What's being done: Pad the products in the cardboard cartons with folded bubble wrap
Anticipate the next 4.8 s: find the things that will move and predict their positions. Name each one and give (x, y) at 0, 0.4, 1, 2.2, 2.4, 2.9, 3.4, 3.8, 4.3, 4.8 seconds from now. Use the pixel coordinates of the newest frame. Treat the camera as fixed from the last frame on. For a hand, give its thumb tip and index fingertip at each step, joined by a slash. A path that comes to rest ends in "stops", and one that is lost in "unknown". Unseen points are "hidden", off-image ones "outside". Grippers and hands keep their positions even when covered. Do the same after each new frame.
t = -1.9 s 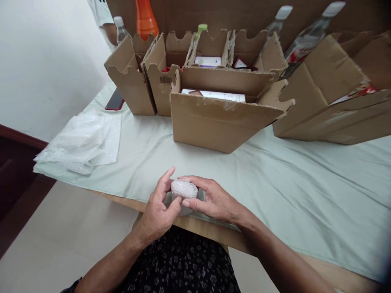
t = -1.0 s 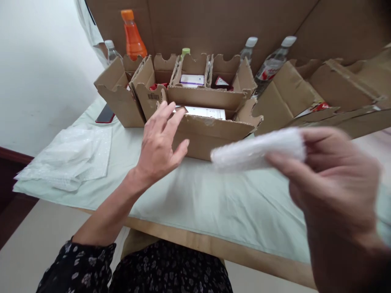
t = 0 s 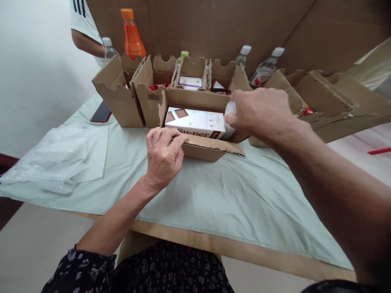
bubble wrap sheet: (230, 114) (227, 120) (228, 121) (247, 153) (226, 130) (301, 201) (292, 195) (283, 177) (279, 153) hidden
cardboard carton with white box: (202, 135) (200, 136) (203, 128) (209, 163) (189, 143) (273, 186) (278, 171) (283, 156) (277, 136) (261, 110)
left hand: (176, 143)/(189, 139) (175, 146)/(189, 142) (168, 144)/(155, 119) (163, 177)/(160, 161) (150, 163)/(147, 146) (216, 163)/(218, 150) (236, 173)/(232, 151) (245, 187)/(243, 159) (245, 187)/(240, 159) (245, 187)/(241, 170)
right hand: (232, 114)/(236, 107) (222, 126)/(233, 123) (262, 127)/(263, 118) (247, 179)/(242, 161) (228, 164)/(226, 143) (252, 232)/(271, 222) (265, 206)/(268, 204) (261, 189)/(266, 187) (256, 169)/(263, 167) (253, 139)/(254, 146)

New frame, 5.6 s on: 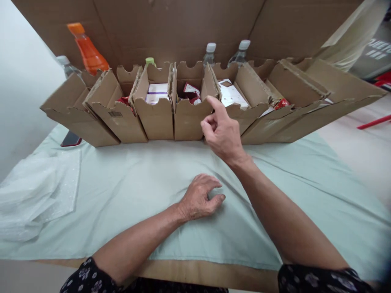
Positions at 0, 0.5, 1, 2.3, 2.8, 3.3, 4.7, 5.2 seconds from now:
cardboard carton with red pouch: (192, 103) (189, 109) hidden (196, 135) (184, 134) stops
bubble wrap sheet: hidden hidden hidden hidden hidden (14, 188) (197, 191) (201, 184)
left hand: (223, 196)/(224, 189) (208, 195)/(213, 191) (164, 209)/(162, 189) (160, 181)/(149, 157) (62, 203)/(58, 192) (17, 180)/(15, 180) (171, 190)/(179, 172) (179, 185)/(177, 174)
right hand: (205, 124)/(204, 103) (198, 121)/(195, 117) unknown

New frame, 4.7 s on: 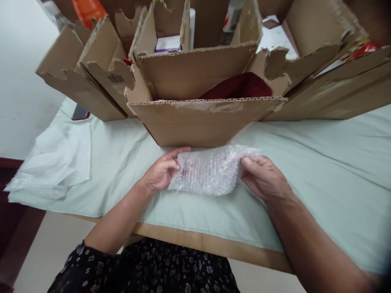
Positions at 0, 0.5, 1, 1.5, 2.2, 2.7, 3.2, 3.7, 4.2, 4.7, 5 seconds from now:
bubble wrap sheet: (209, 171) (214, 164) (205, 165) (201, 176) (204, 197) (206, 202) (209, 199) (209, 199) (211, 190) (209, 180) (208, 184)
left hand: (180, 168)/(190, 150) (189, 164)/(187, 152) (186, 159)/(174, 165) (182, 149)/(170, 168) (182, 180)/(166, 187) (187, 180)/(195, 178) (210, 211)/(216, 182) (208, 211)/(215, 182) (166, 220)/(181, 181) (174, 177)/(169, 164) (172, 179)/(170, 182)
right hand: (239, 157)/(229, 162) (235, 154)/(235, 156) (243, 159)/(248, 150) (228, 168)/(228, 174) (218, 164)/(216, 166) (214, 176)/(210, 173) (231, 169)/(225, 162) (252, 222)/(235, 213) (251, 196)/(245, 196) (242, 179)/(248, 172) (239, 183)/(243, 180)

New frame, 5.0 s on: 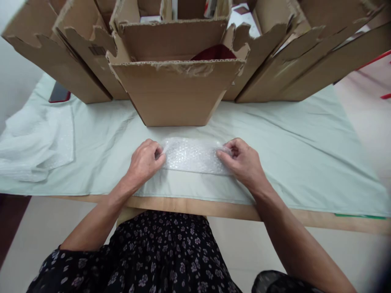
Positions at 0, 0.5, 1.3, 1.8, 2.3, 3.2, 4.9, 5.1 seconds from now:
cardboard carton with red pouch: (177, 72) (177, 72) (177, 72) (177, 72) (177, 72) (177, 72) (157, 68) (170, 71)
bubble wrap sheet: (192, 155) (172, 169) (164, 157) (164, 161) (163, 163) (168, 186) hidden hidden
left hand: (160, 154)/(158, 156) (162, 141)/(167, 128) (155, 172)/(156, 155) (159, 187)/(164, 180) (153, 170)/(156, 162) (166, 186)/(168, 165) (140, 116)/(118, 81) (141, 114)/(108, 79)
right hand: (218, 152)/(222, 150) (181, 199)/(173, 185) (178, 185)/(176, 166) (179, 175)/(172, 175) (173, 178)/(167, 172) (166, 191)/(167, 177) unknown

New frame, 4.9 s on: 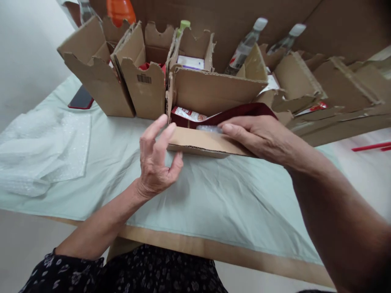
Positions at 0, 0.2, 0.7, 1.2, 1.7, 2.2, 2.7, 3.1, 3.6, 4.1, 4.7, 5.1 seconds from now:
cardboard carton with red pouch: (217, 118) (220, 117) (219, 120) (153, 159) (191, 157) (217, 168) (245, 160) (246, 152) (247, 137) (241, 126) (236, 105) (238, 96)
bubble wrap sheet: hidden hidden hidden (176, 161) (214, 144) (222, 173) (225, 165) (227, 157) (235, 147) (217, 128) (215, 102) (216, 91)
left hand: (180, 152)/(182, 125) (175, 145)/(158, 112) (189, 140)/(178, 116) (136, 188)/(113, 162) (160, 191)/(134, 156) (184, 211)/(162, 182) unknown

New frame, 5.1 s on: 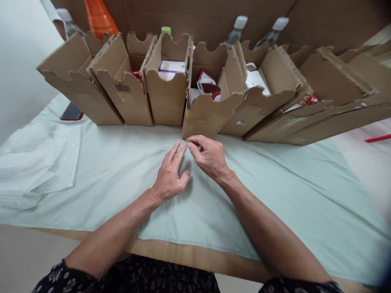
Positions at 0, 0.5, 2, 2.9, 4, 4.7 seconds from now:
cardboard carton with red pouch: (211, 98) (211, 89) (204, 74) stops
bubble wrap sheet: (194, 94) (196, 86) hidden hidden hidden hidden
cardboard carton with purple-white packs: (168, 83) (168, 83) (227, 179) (173, 122) (176, 115) (176, 115)
bubble wrap sheet: hidden hidden hidden hidden (13, 159) (137, 184)
left hand: (186, 171)/(188, 145) (184, 170)/(184, 147) (140, 137)/(148, 136) unknown
right hand: (191, 140)/(187, 139) (185, 136)/(184, 115) (325, 211)/(351, 188) (197, 159)/(198, 151) (196, 158)/(200, 159) (186, 188)/(187, 175)

